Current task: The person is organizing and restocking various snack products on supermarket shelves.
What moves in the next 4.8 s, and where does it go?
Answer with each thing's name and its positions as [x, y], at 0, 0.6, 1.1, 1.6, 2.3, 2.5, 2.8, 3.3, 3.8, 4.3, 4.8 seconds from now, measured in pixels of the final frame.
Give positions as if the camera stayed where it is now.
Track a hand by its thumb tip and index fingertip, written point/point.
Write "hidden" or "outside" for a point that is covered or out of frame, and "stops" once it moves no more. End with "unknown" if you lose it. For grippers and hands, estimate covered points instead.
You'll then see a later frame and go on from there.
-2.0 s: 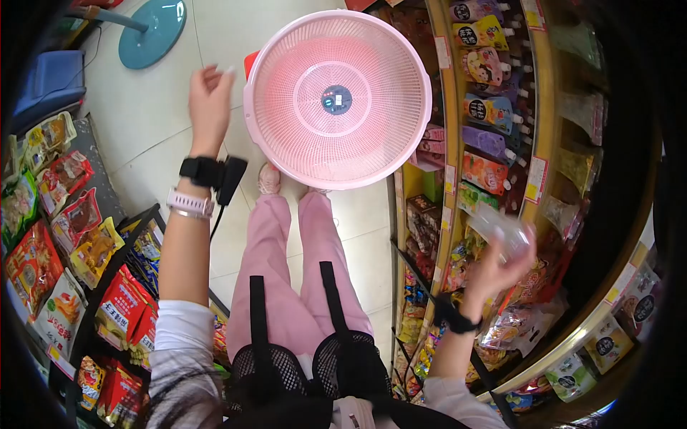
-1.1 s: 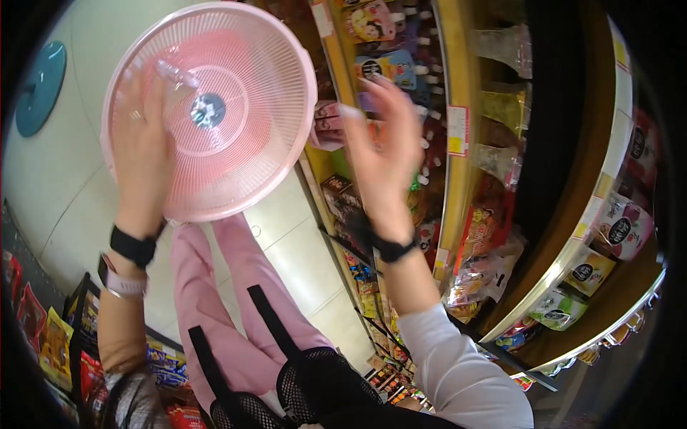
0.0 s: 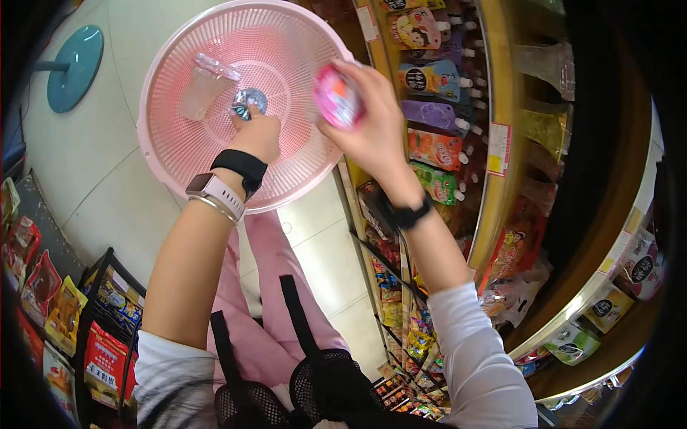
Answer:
clear jelly cup with pink lid: [333, 91] [242, 72] [248, 70] [243, 71] [243, 69] [242, 68] [242, 68] [247, 68] [250, 69] [245, 69] [238, 68]
peach jelly cup with red lid: hidden hidden hidden [546, 179] [540, 190] [539, 197] [503, 239] [279, 91] [290, 85] stops
left hand: [262, 144]/[265, 128] [245, 134]/[261, 112] [260, 121]/[266, 101] [264, 132]/[260, 101] [267, 131]/[259, 103] [267, 128]/[259, 102] [257, 132]/[258, 108] [253, 142]/[257, 106] [257, 141]/[256, 109] [265, 130]/[257, 110] [270, 127]/[259, 114]
right hand: [342, 129]/[357, 77] [239, 67]/[261, 37] [527, 160]/[546, 155] [538, 163]/[565, 154] [538, 182]/[554, 178] [537, 192]/[555, 186] [494, 232]/[533, 229] [281, 105]/[271, 69] [378, 118]/[381, 86] [563, 153]/[572, 150] [553, 153]/[566, 154]

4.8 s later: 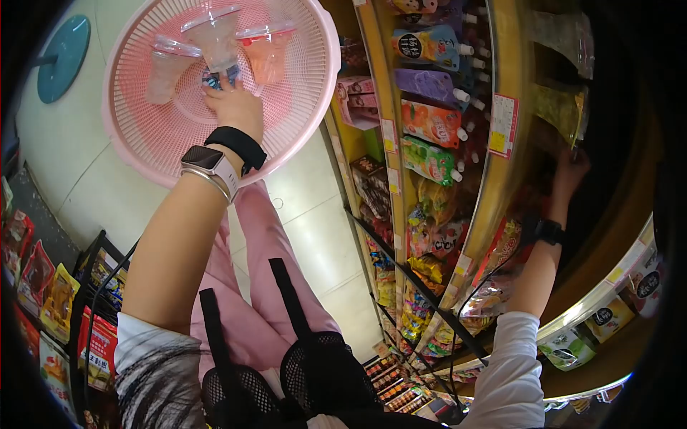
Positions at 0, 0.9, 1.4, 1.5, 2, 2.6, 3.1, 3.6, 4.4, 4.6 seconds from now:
peach jelly cup with red lid: [564, 153] [372, 90] [270, 77] [262, 93] [278, 91] stops
yellow jelly cup: [561, 113] [561, 113] [561, 113] [561, 113] [561, 113] [564, 105] [561, 110] [362, 62] [201, 85] [197, 88]
left hand: [247, 97]/[236, 83] [242, 102]/[237, 89] [245, 115]/[224, 71] [250, 114]/[226, 70] [257, 123]/[248, 75] [267, 115]/[248, 69] [270, 109]/[248, 68] [269, 116]/[251, 81] [264, 131]/[255, 94] [247, 120]/[249, 83]
right hand: [566, 140]/[579, 143] [352, 100]/[388, 49] [255, 92]/[269, 45] [259, 108]/[262, 62] [538, 108]/[578, 113] [562, 88]/[585, 90] [558, 101]/[586, 106] [337, 77]/[363, 28] [191, 100]/[189, 54] outside

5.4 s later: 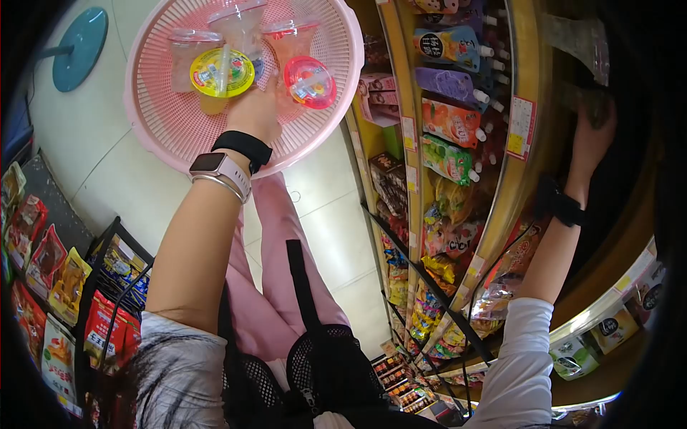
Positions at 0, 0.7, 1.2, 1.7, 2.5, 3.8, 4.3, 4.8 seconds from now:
jelly cup with yellow-green lid: [585, 104] [591, 102] [581, 210] [313, 116] [247, 88] [252, 95] hidden hidden
clear jelly cup with pink lid: [580, 45] [580, 45] [580, 45] [580, 45] [580, 45] [578, 37] [585, 92] [241, 58]
left hand: [265, 120]/[272, 72] [265, 117]/[272, 72] [267, 116]/[272, 72] [265, 106]/[266, 98] [203, 121]/[203, 110] [257, 117]/[260, 75] [251, 132]/[251, 101] [224, 139]/[235, 115]
right hand: [583, 92]/[602, 89] [584, 85]/[603, 87] [579, 204]/[611, 211] [293, 135]/[283, 98] [234, 130]/[214, 99] [573, 18]/[608, 45] [567, 73]/[630, 90] [229, 67]/[227, 30]

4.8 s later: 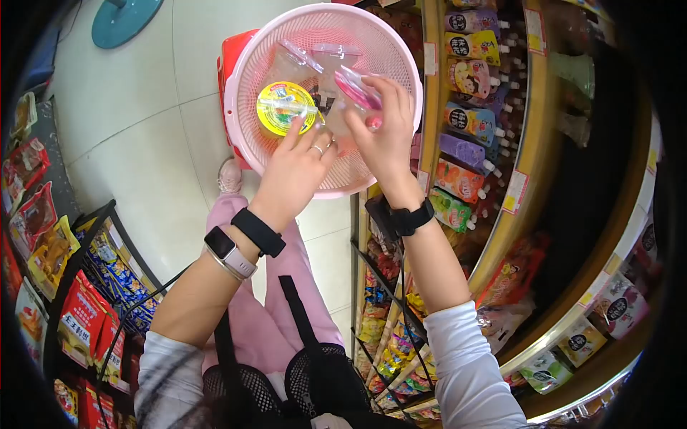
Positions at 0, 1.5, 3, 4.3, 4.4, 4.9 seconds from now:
pink plastic basket: [323, 101] [323, 101] [328, 104] [327, 77] stops
yellow jelly cup: [286, 108] [312, 105] [297, 59] stops
clear jelly cup with pink lid: [351, 99] [340, 89] stops
clear jelly cup with pink lid: [574, 129] [572, 125] [375, 38] stops
left hand: [318, 159]/[332, 142] [316, 157]/[332, 100] [250, 61]/[248, 35] [243, 47]/[235, 27] [242, 49]/[234, 31] [236, 48]/[231, 32]
right hand: [354, 106]/[368, 79] [573, 114]/[583, 112] [404, 101]/[408, 108] [574, 71]/[579, 72] [583, 59]/[594, 66] [561, 34]/[590, 39]

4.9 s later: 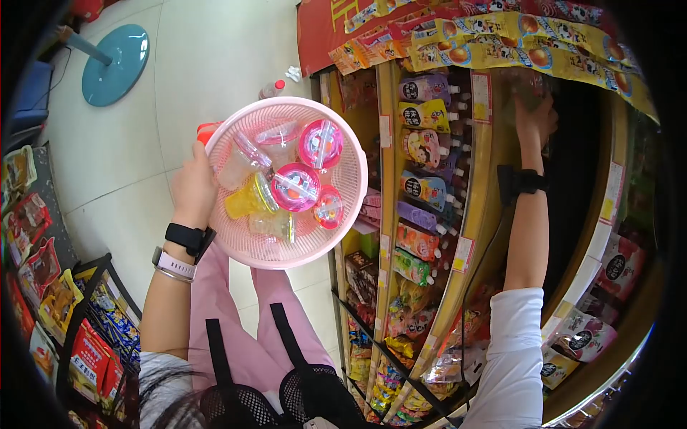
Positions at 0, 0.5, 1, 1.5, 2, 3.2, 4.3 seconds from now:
pale green jelly cup with green lid: [535, 107] [530, 120] [540, 144] [300, 173] [273, 177] [279, 173] [278, 172]
pale green jelly cup with green lid: hidden hidden hidden [520, 135] [520, 135] [529, 131] [323, 202]
left hand: [205, 163]/[199, 148] [208, 166]/[200, 149] [208, 163]/[200, 148] [207, 168]/[199, 152] [205, 172]/[198, 152] [294, 191]/[282, 147] [287, 194]/[268, 144]
right hand: [512, 89]/[545, 84] [509, 95]/[541, 92] [526, 145]/[570, 151] [287, 188]/[322, 144] [270, 193]/[296, 147] [526, 124]/[548, 116] [318, 220]/[328, 183]

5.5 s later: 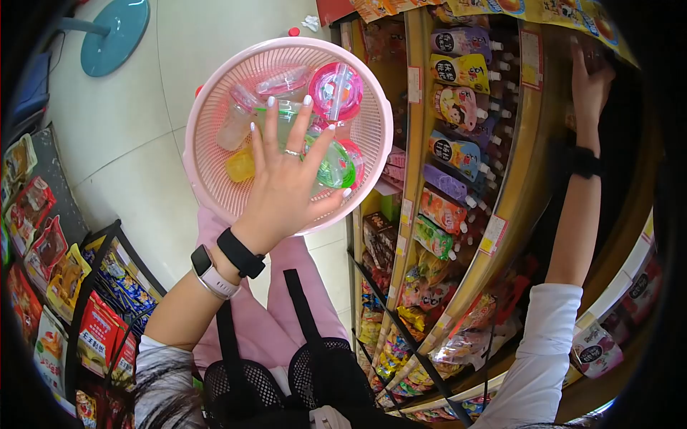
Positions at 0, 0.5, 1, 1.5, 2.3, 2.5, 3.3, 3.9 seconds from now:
pale green jelly cup with green lid: [331, 163] [325, 164] [317, 168] [317, 173] [313, 173] [315, 175] [398, 228] [606, 204]
peach jelly cup with red lid: [585, 59] [586, 54] [530, 187] [364, 168] [365, 164] [370, 153] stops
left hand: [335, 188]/[330, 130] [330, 189]/[325, 141] [327, 190]/[321, 144] [319, 195]/[319, 150] [309, 196]/[290, 149] [314, 197]/[294, 149] [374, 244]/[372, 215] [581, 206]/[604, 182]
right hand: [574, 39]/[588, 45] [573, 24]/[596, 28] [515, 179]/[561, 167] [359, 186]/[374, 148] [361, 182]/[385, 148] [344, 191]/[360, 161] [394, 237]/[416, 201] [591, 192]/[589, 175]

